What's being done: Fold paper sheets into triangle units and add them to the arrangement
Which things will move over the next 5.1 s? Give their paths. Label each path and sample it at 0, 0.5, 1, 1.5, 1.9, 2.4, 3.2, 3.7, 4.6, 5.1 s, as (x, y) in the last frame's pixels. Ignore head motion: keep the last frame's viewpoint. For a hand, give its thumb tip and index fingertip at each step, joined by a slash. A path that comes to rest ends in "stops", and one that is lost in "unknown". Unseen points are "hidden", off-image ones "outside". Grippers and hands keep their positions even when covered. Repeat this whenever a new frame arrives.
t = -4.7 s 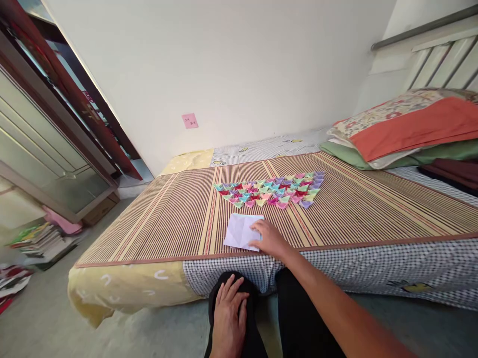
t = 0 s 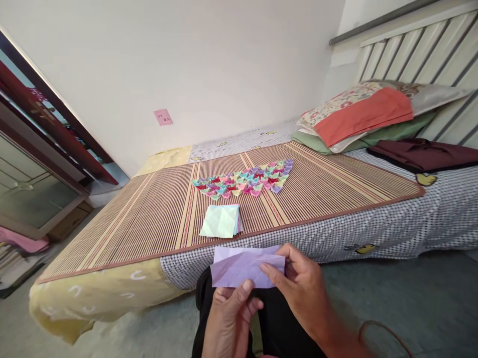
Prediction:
lavender paper sheet: (247, 267) (242, 275) (240, 277) (243, 282) (248, 280) (257, 278) (260, 264) (240, 277) (232, 275) (220, 271)
right hand: (263, 261)/(274, 269) (257, 266)/(274, 276) (252, 274)/(275, 288) (254, 273)/(277, 292) (261, 270)/(286, 291) (269, 270)/(291, 288) (272, 256)/(287, 276) (254, 270)/(275, 288) (235, 290)/(247, 308) (257, 267)/(260, 277)

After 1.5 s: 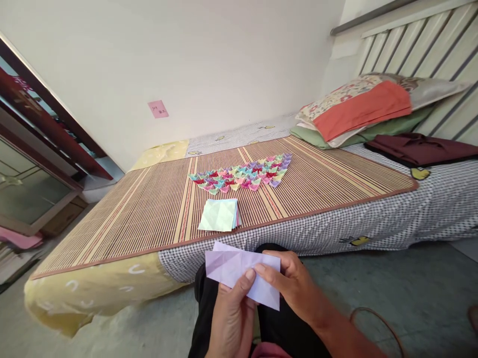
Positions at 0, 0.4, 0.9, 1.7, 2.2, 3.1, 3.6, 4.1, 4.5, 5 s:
lavender paper sheet: (243, 273) (247, 271) (256, 270) (260, 256) (240, 269) (231, 268) (220, 264) (236, 267) (237, 260) (227, 259)
left hand: (252, 268)/(245, 252) (227, 262)/(235, 280) (222, 262)/(214, 239) (237, 265)/(239, 259) (240, 257)/(230, 243) (234, 258)/(235, 261) (224, 254)/(213, 241) (208, 257)/(217, 276) (238, 258)/(245, 263) (229, 254)/(231, 248)
right hand: (254, 265)/(276, 283) (260, 262)/(285, 282) (269, 262)/(290, 279) (271, 248)/(286, 267) (253, 262)/(274, 279) (235, 282)/(246, 299) (257, 259)/(259, 268) (255, 254)/(268, 272) (256, 255)/(265, 271) (272, 258)/(253, 248)

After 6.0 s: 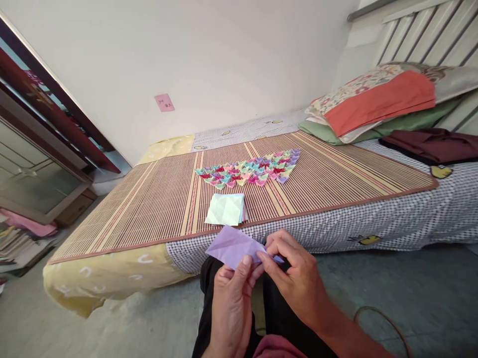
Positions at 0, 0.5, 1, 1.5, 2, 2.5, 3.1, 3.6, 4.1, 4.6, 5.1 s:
lavender paper sheet: (238, 250) (233, 244) (233, 242) (241, 243) (248, 248) (249, 251) (262, 260) (259, 284) (266, 285) (264, 282) (244, 259)
left hand: (251, 253)/(252, 261) (239, 247)/(234, 249) (242, 246)/(239, 247) (245, 248)/(249, 242) (247, 253)/(252, 249) (245, 256)/(250, 254) (254, 261)/(264, 272) (260, 267)/(266, 287) (260, 272)/(265, 297) (257, 269)/(267, 288) (240, 255)/(245, 260)
right hand: (264, 250)/(272, 267) (270, 245)/(278, 262) (258, 252)/(268, 275) (258, 249)/(259, 255) (257, 247)/(265, 262) (249, 261)/(249, 248) (261, 236)/(265, 243) (249, 266)/(250, 272) (263, 242)/(266, 250) (254, 255)/(263, 265) (253, 248)/(262, 248)

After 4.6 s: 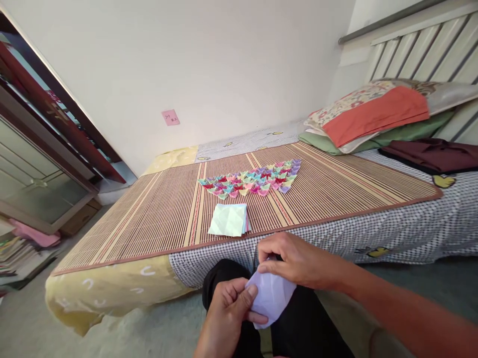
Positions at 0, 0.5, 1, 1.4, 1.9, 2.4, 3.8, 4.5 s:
lavender paper sheet: (270, 295) (249, 271) (245, 268) (242, 271) (237, 273) (239, 280) (247, 269) (246, 269)
left hand: (262, 282)/(273, 303) (245, 267)/(249, 273) (241, 268)/(244, 269) (238, 273)/(246, 273) (220, 277)/(209, 255) (236, 270)/(246, 271) (247, 270)/(257, 269) (251, 268)/(258, 264)
right hand: (258, 267)/(268, 277) (258, 259)/(266, 259) (256, 248)/(259, 253) (243, 254)/(253, 262) (249, 263)/(239, 277) (260, 296)/(245, 299) (258, 268)/(269, 286) (256, 266)/(270, 286)

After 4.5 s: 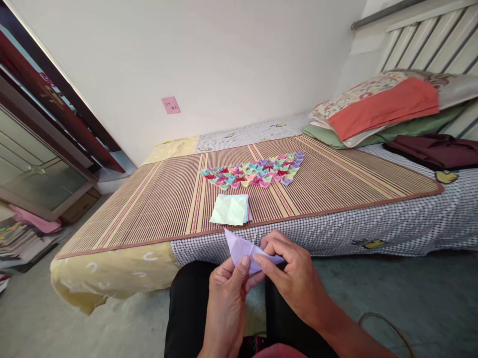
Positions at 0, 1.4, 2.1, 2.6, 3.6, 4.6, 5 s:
lavender paper sheet: (249, 254) (261, 244) (235, 264) (234, 267) (230, 255) (254, 288) (242, 266)
left hand: (253, 253)/(260, 249) (251, 268)/(253, 268) (245, 266)/(250, 262) (247, 265)/(249, 263) (238, 251)/(241, 252) (224, 260)/(226, 274) (243, 273)/(245, 283)
right hand: (258, 252)/(272, 269) (261, 240)/(268, 252) (241, 267)/(246, 259) (253, 246)/(256, 267) (241, 273)/(247, 283) (255, 274)/(267, 290) (248, 262)/(256, 278)

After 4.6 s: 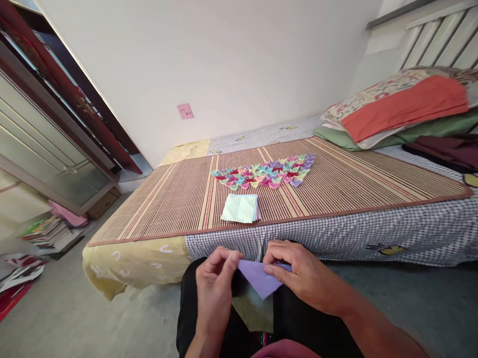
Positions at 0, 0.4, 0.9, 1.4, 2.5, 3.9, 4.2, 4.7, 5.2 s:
lavender paper sheet: (263, 276) (252, 256) (259, 272) (264, 274) (262, 271) (254, 258) (257, 257) (259, 266) (252, 265)
left hand: (236, 250)/(237, 263) (253, 263)/(254, 273) (248, 260)/(247, 279) (251, 262)/(252, 280) (243, 250)/(250, 263) (254, 253)/(255, 250) (261, 256)/(262, 252) (256, 251)/(255, 264) (246, 249)/(249, 265)
right hand: (264, 265)/(275, 279) (258, 253)/(265, 268) (258, 252)/(264, 264) (258, 251)/(268, 265) (252, 260)/(266, 262) (254, 247)/(262, 259) (258, 244)/(268, 256) (258, 248)/(268, 262) (260, 251)/(254, 245)

